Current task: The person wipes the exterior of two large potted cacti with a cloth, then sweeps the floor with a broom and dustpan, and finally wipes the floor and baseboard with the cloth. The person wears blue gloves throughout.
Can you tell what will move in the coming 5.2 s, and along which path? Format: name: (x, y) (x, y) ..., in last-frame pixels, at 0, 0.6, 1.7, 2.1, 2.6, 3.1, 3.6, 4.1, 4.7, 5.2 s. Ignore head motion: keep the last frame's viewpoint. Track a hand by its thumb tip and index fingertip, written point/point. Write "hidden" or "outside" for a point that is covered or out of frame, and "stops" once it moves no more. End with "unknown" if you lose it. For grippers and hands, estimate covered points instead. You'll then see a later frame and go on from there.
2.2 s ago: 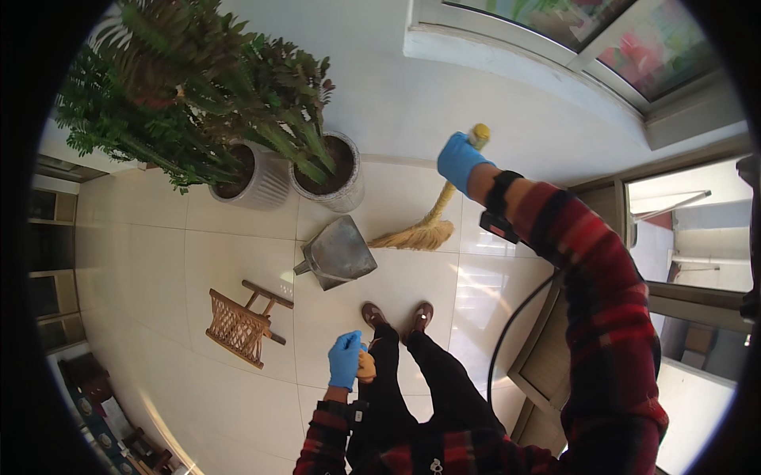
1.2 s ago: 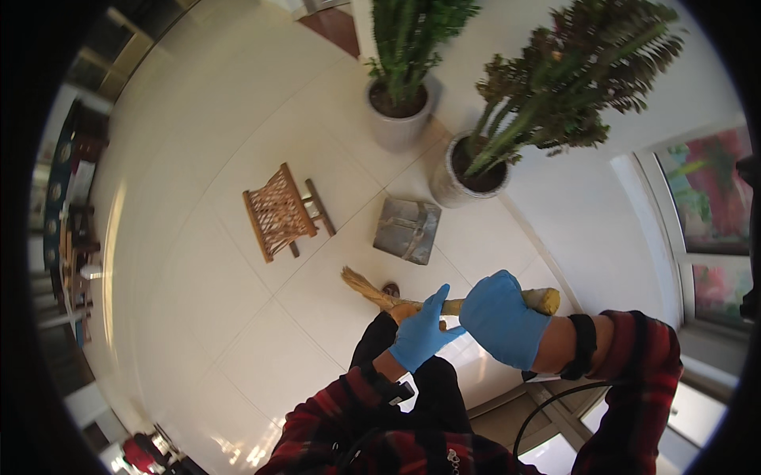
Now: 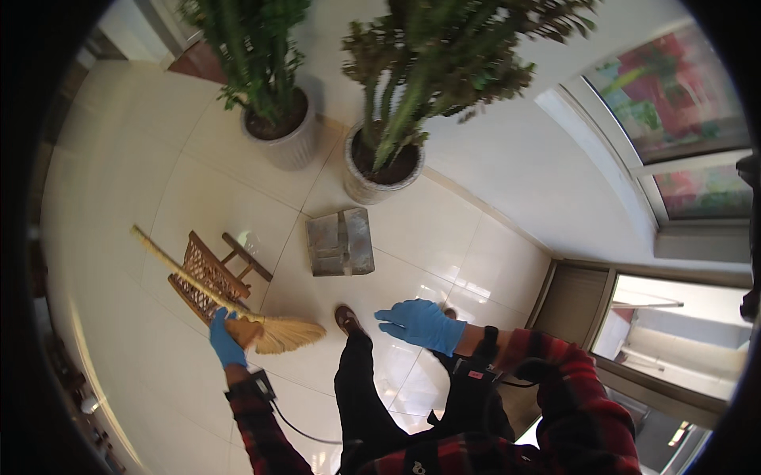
orange cloth: (245, 332) (467, 302) (446, 198) (433, 192) (401, 167) (448, 196) (466, 215) (454, 204) (455, 214) (447, 220)
left hand: (219, 306)/(226, 303) (449, 286)/(445, 282) (411, 231)/(403, 219) (412, 219)/(403, 206) (409, 224)/(399, 213) (411, 221)/(402, 208) (411, 218)/(403, 205) (406, 217)/(402, 206) (404, 217)/(397, 207) (400, 219)/(394, 209)
right hand: (382, 329)/(378, 315) (468, 288)/(462, 278) (437, 207)/(439, 193) (424, 193)/(419, 185) (389, 167)/(384, 155) (444, 200)/(440, 187) (459, 215)/(459, 203) (444, 207)/(441, 195) (446, 218)/(444, 206) (436, 222)/(435, 210)

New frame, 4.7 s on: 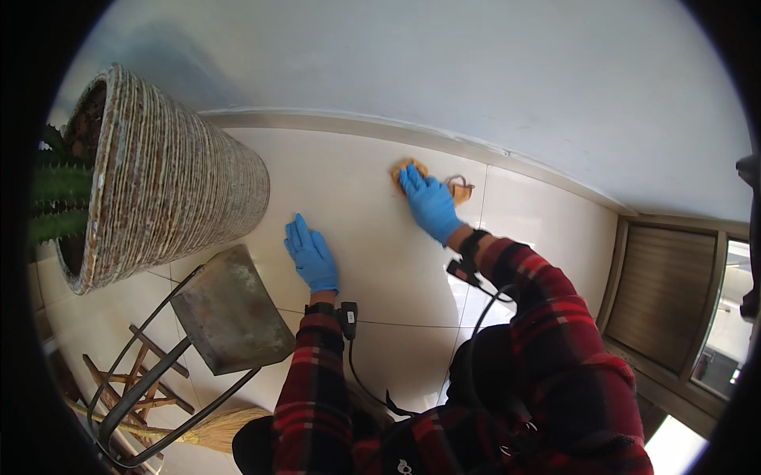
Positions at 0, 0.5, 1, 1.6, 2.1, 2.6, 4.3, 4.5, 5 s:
orange cloth: (428, 183) (414, 204) (389, 176) (366, 195) (480, 259) (505, 237) (608, 284) (614, 320) (647, 229)
left hand: (316, 229)/(297, 213) (314, 233)/(297, 217) (312, 242)/(296, 224) (308, 249)/(292, 232) (302, 252)/(286, 234) (354, 256)/(338, 236) (511, 186)/(513, 159) (547, 119)/(546, 99) (551, 105)/(550, 84)
right hand: (411, 198)/(398, 175) (394, 211)/(382, 189) (375, 182)/(364, 156) (355, 206)/(338, 183) (455, 255)/(453, 229) (467, 233)/(467, 216) (598, 285)/(600, 283) (616, 313)/(612, 315) (635, 225)/(641, 222)

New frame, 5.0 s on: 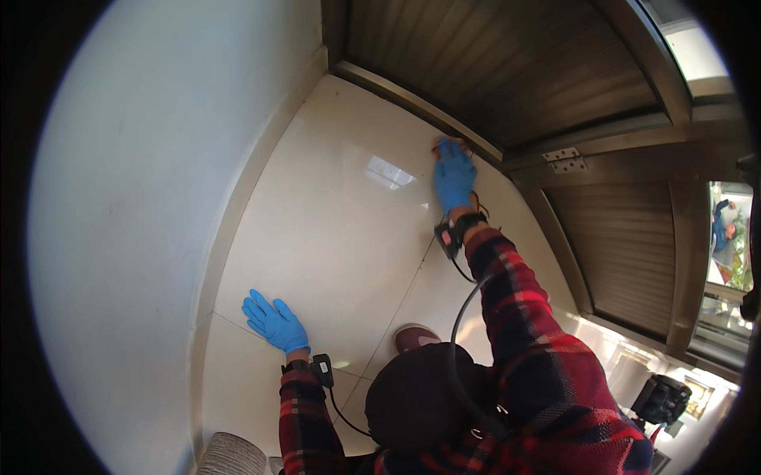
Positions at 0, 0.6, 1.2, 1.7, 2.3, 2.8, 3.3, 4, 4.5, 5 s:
orange cloth: (454, 160) (395, 272) (395, 272) (395, 272) (407, 278) (358, 136) (338, 167) (382, 163) (404, 186) (386, 218)
left hand: (274, 297)/(249, 289) (280, 305)/(254, 297) (291, 315)/(263, 306) (291, 317)/(264, 308) unknown
right hand: (440, 161)/(440, 142) (344, 174)/(339, 161) (348, 105)/(346, 101) (351, 104)/(347, 101) (391, 297)/(376, 285) (342, 123)/(346, 101) (328, 158)/(325, 151) (372, 139)/(369, 124) (384, 155)/(377, 142) (360, 197)/(359, 198)

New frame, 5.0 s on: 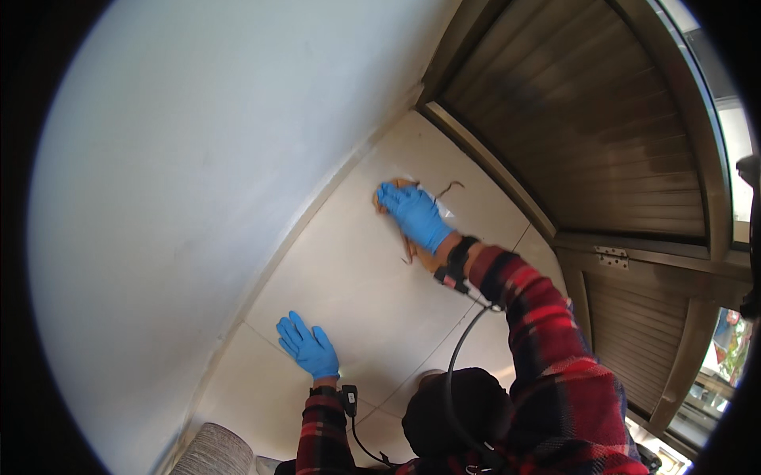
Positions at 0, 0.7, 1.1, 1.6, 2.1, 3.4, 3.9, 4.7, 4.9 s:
orange cloth: (407, 214) (429, 151) (332, 223) (314, 259) (281, 296) (240, 366) (258, 375) (241, 360) (251, 394)
left hand: (314, 326)/(290, 311) (318, 323)/(291, 308) (314, 320)/(292, 304) (279, 397)/(266, 388) (277, 419)/(266, 413) (284, 436)/(262, 424) (283, 435)/(262, 424) unknown
right hand: (386, 191)/(385, 192) (408, 150)/(409, 135) (320, 235)/(311, 219) (294, 267)/(290, 264) (275, 313)/(254, 304) (240, 385)/(222, 381) (260, 395)/(241, 389) (233, 378)/(218, 375) (249, 411)/(232, 411)

